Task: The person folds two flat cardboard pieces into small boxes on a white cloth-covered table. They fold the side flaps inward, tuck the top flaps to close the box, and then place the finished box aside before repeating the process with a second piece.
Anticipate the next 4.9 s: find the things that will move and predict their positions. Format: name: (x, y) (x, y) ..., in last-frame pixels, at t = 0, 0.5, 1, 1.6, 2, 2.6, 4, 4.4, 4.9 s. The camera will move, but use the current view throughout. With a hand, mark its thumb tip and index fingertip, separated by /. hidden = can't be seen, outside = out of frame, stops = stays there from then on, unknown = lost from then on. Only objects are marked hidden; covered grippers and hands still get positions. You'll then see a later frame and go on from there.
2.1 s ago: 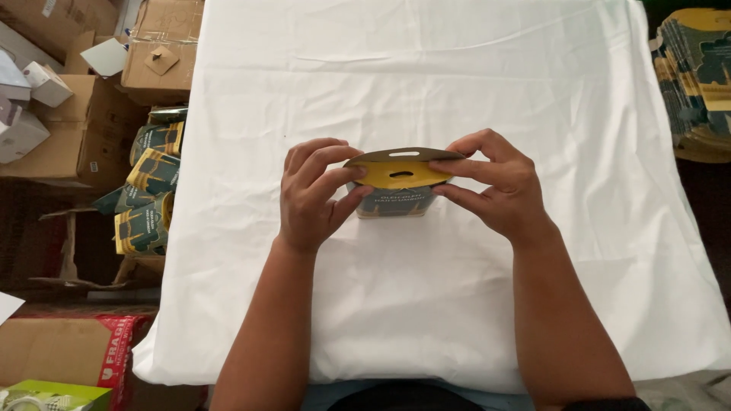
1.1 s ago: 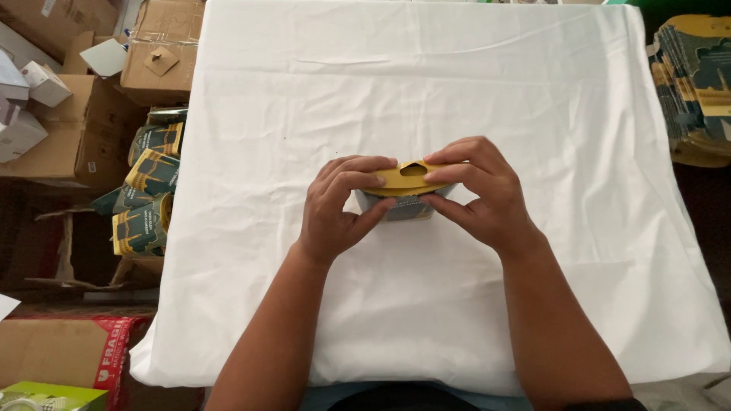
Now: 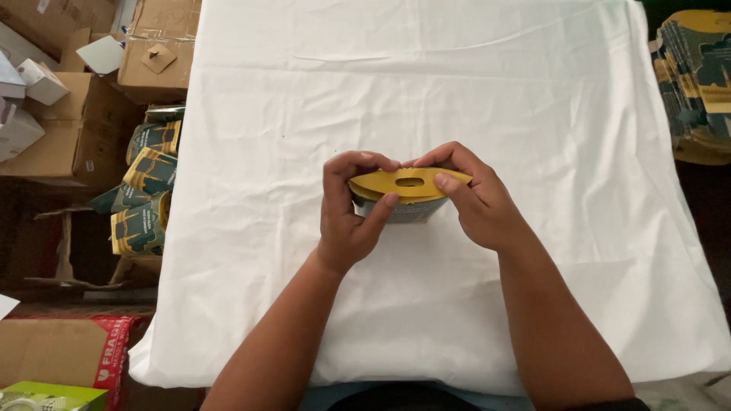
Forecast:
green and yellow cardboard gift box: (408, 193) (407, 194) (394, 196) (412, 194) (398, 214) (407, 225) (416, 178) (215, 95) (104, 150)
left hand: (393, 191)/(371, 166) (412, 209)/(379, 194) (412, 208)/(383, 197) (411, 210)/(381, 199) (387, 191)/(355, 179) (333, 153)/(355, 170) (400, 182)/(389, 150) (212, 139)/(192, 117) (108, 175)/(29, 163)
right hand: (439, 173)/(416, 165) (441, 182)/(422, 169) (410, 187)/(409, 188) (464, 117)/(470, 85) (461, 146)/(427, 160) (459, 140)/(443, 157) (410, 184)/(429, 157) (418, 178)/(421, 173) (409, 178)/(409, 181)

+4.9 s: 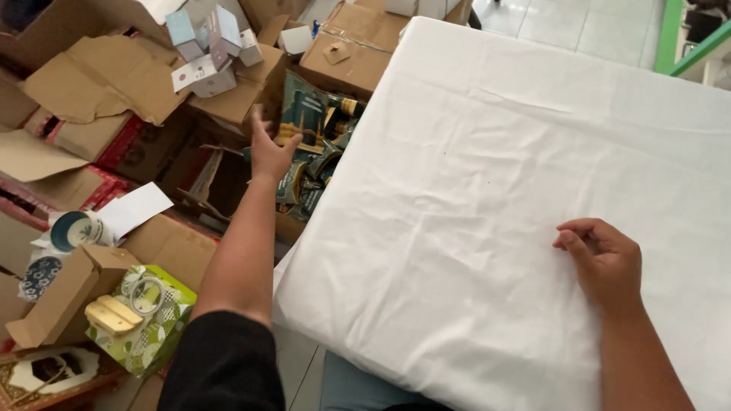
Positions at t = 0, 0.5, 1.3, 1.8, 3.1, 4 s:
green and yellow cardboard gift box: hidden hidden outside outside (658, 160) (679, 186)
left hand: (299, 134)/(256, 106) (397, 140)/(387, 104) (546, 225)/(540, 211) (586, 224)/(591, 212) (531, 166)/(526, 151) (584, 182)/(564, 175)
right hand: (565, 232)/(562, 234) (537, 232)/(538, 232) outside outside (617, 224)/(603, 228) (651, 222)/(660, 220)

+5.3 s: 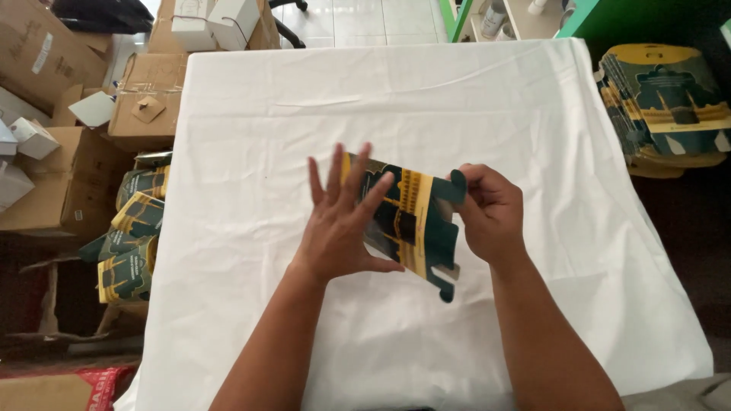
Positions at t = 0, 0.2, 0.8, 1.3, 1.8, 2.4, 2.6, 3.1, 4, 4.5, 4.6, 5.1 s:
green and yellow cardboard gift box: (402, 217) (400, 231) (384, 243) (390, 234) (383, 229) (380, 230) (377, 224) (387, 212) (378, 205) (377, 211) stops
left hand: (414, 268)/(391, 176) (412, 280)/(394, 179) (368, 297)/(398, 214) (382, 239)/(324, 162) (380, 249)/(381, 227) (363, 239)/(355, 222) (357, 229)/(362, 215) (424, 254)/(383, 183) (406, 242)/(377, 205) (402, 253)/(376, 211) (403, 253)/(383, 214) (407, 250)/(394, 217)
right hand: (451, 184)/(449, 189) (448, 197)/(447, 186) (403, 258)/(403, 225) (406, 238)/(412, 218) (400, 248)/(404, 217) (400, 244)/(400, 225) (403, 240)/(404, 216) (402, 254)/(403, 248) (436, 251)/(414, 222) (417, 260)/(408, 234) (414, 255)/(417, 238) (402, 231)/(409, 202)

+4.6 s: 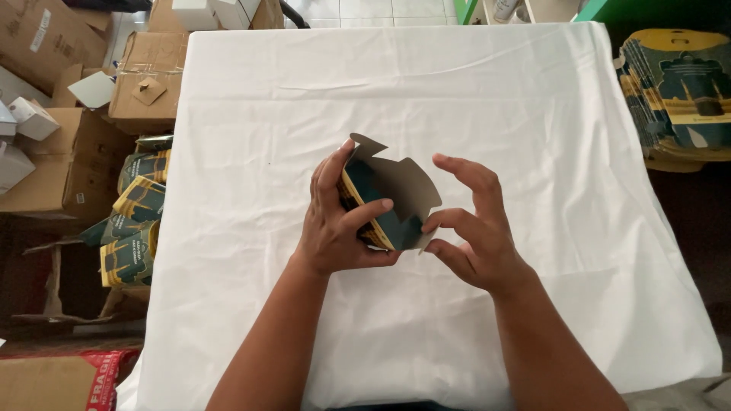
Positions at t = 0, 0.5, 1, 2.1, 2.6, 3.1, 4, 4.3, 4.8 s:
green and yellow cardboard gift box: (387, 201) (390, 200) (389, 209) (385, 209) (385, 209) (386, 212) (383, 215) (377, 209) (388, 206)
left hand: (410, 243)/(392, 203) (414, 241)/(403, 207) (391, 233)/(393, 220) (398, 241)/(407, 227) (402, 242)/(412, 219) (402, 246)/(405, 226) (400, 246)/(375, 207) (414, 256)/(372, 195) (419, 249)/(383, 197)
right hand: (424, 247)/(426, 229) (412, 221)/(420, 191) (415, 227)/(426, 222) (423, 221)/(411, 214) (415, 223)/(418, 226) (417, 225)/(421, 233) (408, 228)/(402, 206) (409, 236)/(405, 197) (408, 249)/(387, 207)

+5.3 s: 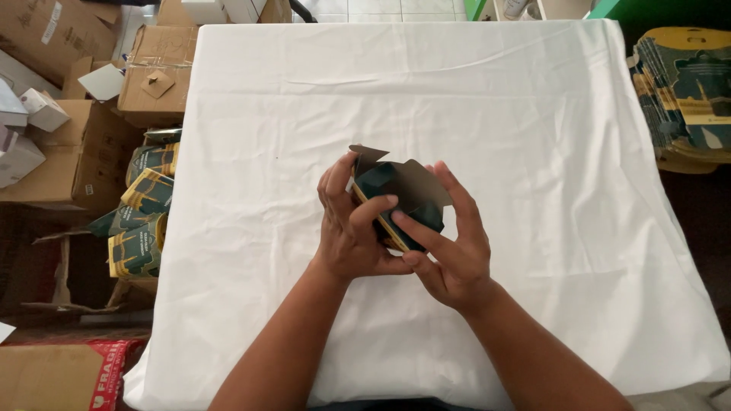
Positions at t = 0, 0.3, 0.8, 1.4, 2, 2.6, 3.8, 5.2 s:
left hand: (432, 252)/(392, 200) (429, 249)/(390, 203) (428, 246)/(414, 213) (423, 246)/(413, 217) (426, 233)/(383, 221) (401, 224)/(386, 171) (392, 232)/(388, 195) (346, 211)/(366, 195)
right hand: (409, 254)/(395, 217) (441, 243)/(438, 203) (423, 225)/(432, 204) (415, 153)/(404, 177) (391, 197)/(400, 180) (414, 192)/(410, 187) (410, 215)/(408, 224) (427, 212)/(422, 179)

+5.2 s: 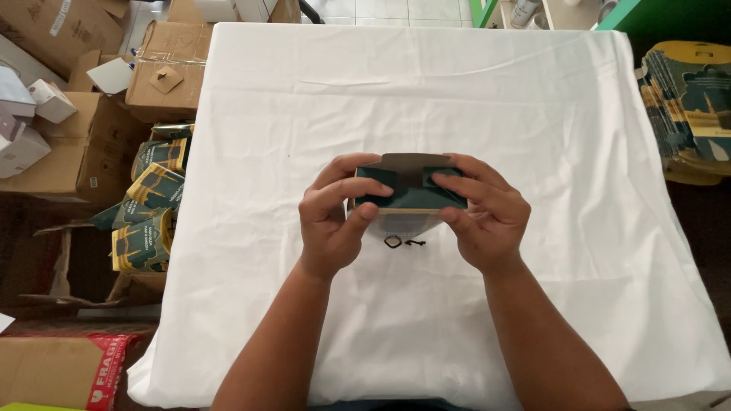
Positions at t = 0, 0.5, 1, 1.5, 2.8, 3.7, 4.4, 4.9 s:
green and yellow cardboard gift box: (407, 195) (408, 201) (408, 203) (374, 203) (416, 229) (417, 221) stops
left hand: (366, 208)/(385, 192) (405, 212)/(375, 144) (410, 220)/(395, 205) (377, 205)/(363, 165) (432, 278)/(419, 198) (437, 271)/(424, 195) (439, 264)/(417, 192) (442, 264)/(415, 186)
right hand: (444, 212)/(439, 179) (434, 211)/(472, 144) (435, 211)/(423, 187) (385, 237)/(407, 209) (433, 241)/(440, 222) (443, 219)/(440, 202) (420, 212)/(443, 185) (434, 201)/(424, 184)

